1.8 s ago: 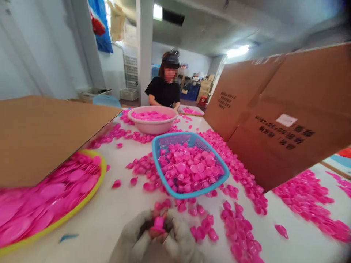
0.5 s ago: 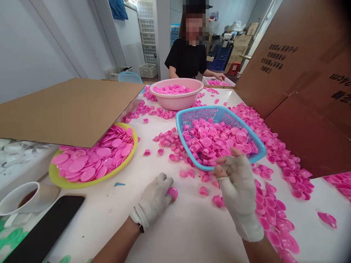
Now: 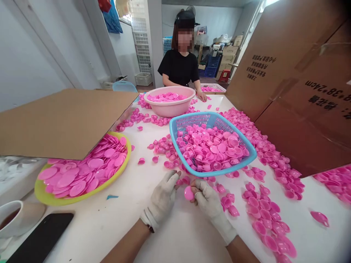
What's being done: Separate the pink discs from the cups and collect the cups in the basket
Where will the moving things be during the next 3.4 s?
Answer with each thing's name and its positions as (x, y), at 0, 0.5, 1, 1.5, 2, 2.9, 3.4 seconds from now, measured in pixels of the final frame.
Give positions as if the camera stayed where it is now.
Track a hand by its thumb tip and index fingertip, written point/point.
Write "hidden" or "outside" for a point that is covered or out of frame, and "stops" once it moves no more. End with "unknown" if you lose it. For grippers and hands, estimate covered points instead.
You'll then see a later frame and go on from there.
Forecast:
pink disc: (189, 194) (196, 186) (186, 197) (182, 201) (181, 212) (181, 208) (184, 209)
small pink cup: (180, 182) (184, 200) (181, 197) (181, 195) (181, 204) stops
left hand: (174, 188)/(183, 179) (175, 191)/(179, 187) (181, 195)/(181, 192) (179, 195)/(185, 193) (184, 211)/(188, 202) (184, 206)/(185, 203) (182, 214)/(186, 199)
right hand: (193, 190)/(189, 189) (200, 189)/(197, 186) (189, 194)/(187, 191) (191, 200)/(185, 201) (193, 210)/(188, 201) (192, 206)/(185, 204) (193, 207)/(183, 199)

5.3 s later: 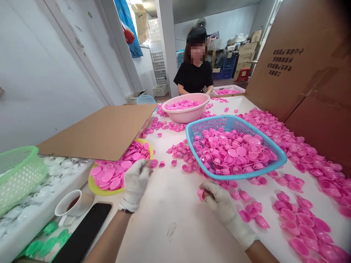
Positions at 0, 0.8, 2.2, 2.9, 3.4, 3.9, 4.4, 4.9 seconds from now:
small pink cup: (201, 194) (199, 195) (208, 184) hidden hidden hidden hidden hidden
pink disc: (153, 164) (201, 199) (208, 179) hidden hidden hidden hidden hidden
small pink cup: hidden hidden hidden (193, 198) (192, 199) (193, 192) (194, 189) (194, 188)
left hand: (152, 165)/(153, 165) (197, 201)/(199, 196) (188, 188)/(189, 179) (187, 192)/(188, 194) (135, 157)/(136, 159) unknown
right hand: (206, 193)/(202, 197) (203, 196)/(202, 189) (214, 184)/(208, 179) (196, 198)/(194, 197) (193, 197)/(199, 204) (198, 196)/(198, 199) (203, 193)/(200, 194) (205, 197)/(194, 191)

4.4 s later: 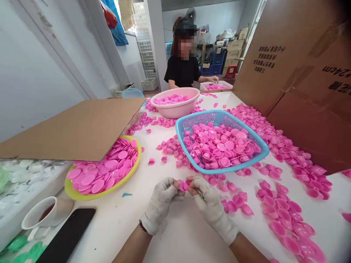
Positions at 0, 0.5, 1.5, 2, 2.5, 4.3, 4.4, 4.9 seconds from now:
small pink cup: (185, 186) (185, 185) (188, 184) (184, 189) (186, 195) hidden hidden hidden
pink disc: (181, 186) (182, 189) (188, 190) (184, 196) (187, 201) hidden hidden hidden
small pink cup: hidden hidden hidden hidden hidden (184, 187) (183, 194) (180, 199)
left hand: (182, 182)/(180, 188) (182, 185)/(180, 193) (185, 189)/(181, 192) (185, 194)/(183, 189) (184, 201)/(185, 189) (181, 187)/(181, 185) (180, 193)/(180, 190) (123, 157)/(125, 155)
right hand: (194, 190)/(190, 190) (195, 193)/(184, 188) (190, 194)/(187, 187) (189, 199)/(185, 192) (194, 198)/(185, 193) (190, 191)/(186, 181) (184, 195)/(184, 193) (181, 203)/(186, 201)

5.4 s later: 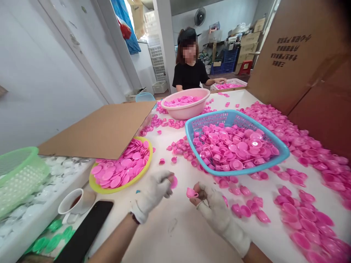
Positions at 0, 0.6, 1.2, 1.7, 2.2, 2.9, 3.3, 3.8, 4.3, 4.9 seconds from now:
small pink cup: (191, 194) (193, 189) (194, 188) (196, 188) (191, 194) (192, 196) (192, 201) (191, 202) (193, 200) (193, 195)
pink disc: (173, 183) (191, 193) (192, 193) (194, 194) (188, 201) (192, 203) (193, 207) (191, 208) (193, 206) (193, 202)
left hand: (171, 180)/(175, 178) (191, 191)/(197, 192) (189, 186)/(194, 192) (194, 193)/(196, 186) (189, 189)/(192, 198) (190, 207)/(193, 199) (198, 213)/(193, 205) (195, 211)/(194, 207) (196, 207)/(200, 194) (195, 199)/(195, 199)
right hand: (193, 198)/(195, 197) (204, 195)/(196, 190) (199, 200)/(197, 189) (197, 196)/(198, 188) (200, 202)/(191, 205) (207, 203)/(199, 205) (206, 205)/(198, 207) (203, 210)/(197, 196) (204, 206)/(193, 201) (200, 201)/(195, 201)

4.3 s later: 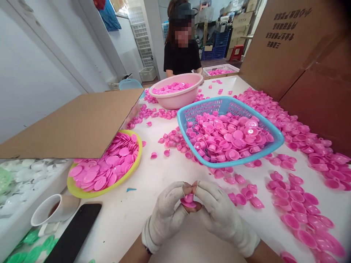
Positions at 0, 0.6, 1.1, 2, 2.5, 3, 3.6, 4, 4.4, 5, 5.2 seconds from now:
pink disc: hidden hidden hidden (191, 181) (189, 189) (187, 199) (186, 199) (188, 202) (184, 199) hidden hidden
small pink cup: (167, 153) (167, 153) (167, 153) (180, 171) (188, 182) (187, 193) (186, 193) (187, 196) (186, 192) hidden hidden
left hand: (193, 205)/(196, 192) (191, 196)/(191, 196) (124, 151)/(128, 150) (169, 157)/(171, 154) (186, 187)/(188, 176) (188, 199)/(189, 188) (186, 202)/(185, 190) (188, 201)/(190, 196) (188, 198)/(187, 195) (129, 157)/(131, 156) (122, 155)/(124, 153)
right hand: (200, 202)/(189, 197) (196, 196)/(191, 197) (205, 180)/(192, 176) (196, 181)/(198, 188) (202, 189)/(195, 192) (203, 199)/(194, 190) (196, 198)/(189, 184) (204, 196)/(189, 190) (196, 197)/(188, 195) (190, 188)/(185, 184) (189, 190)/(183, 187)

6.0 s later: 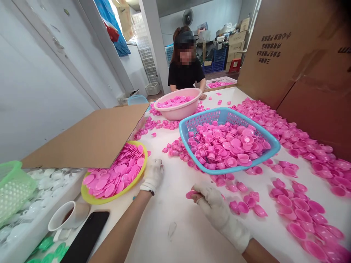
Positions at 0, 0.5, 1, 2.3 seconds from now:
small pink cup: (175, 180) (191, 192) (188, 193) hidden
left hand: (162, 166)/(164, 164) (190, 194)/(187, 182) (190, 200)/(186, 183) (141, 163)/(144, 158)
right hand: (196, 194)/(195, 200) (197, 186)/(197, 189) (193, 195)/(192, 191) (224, 169)/(220, 161)

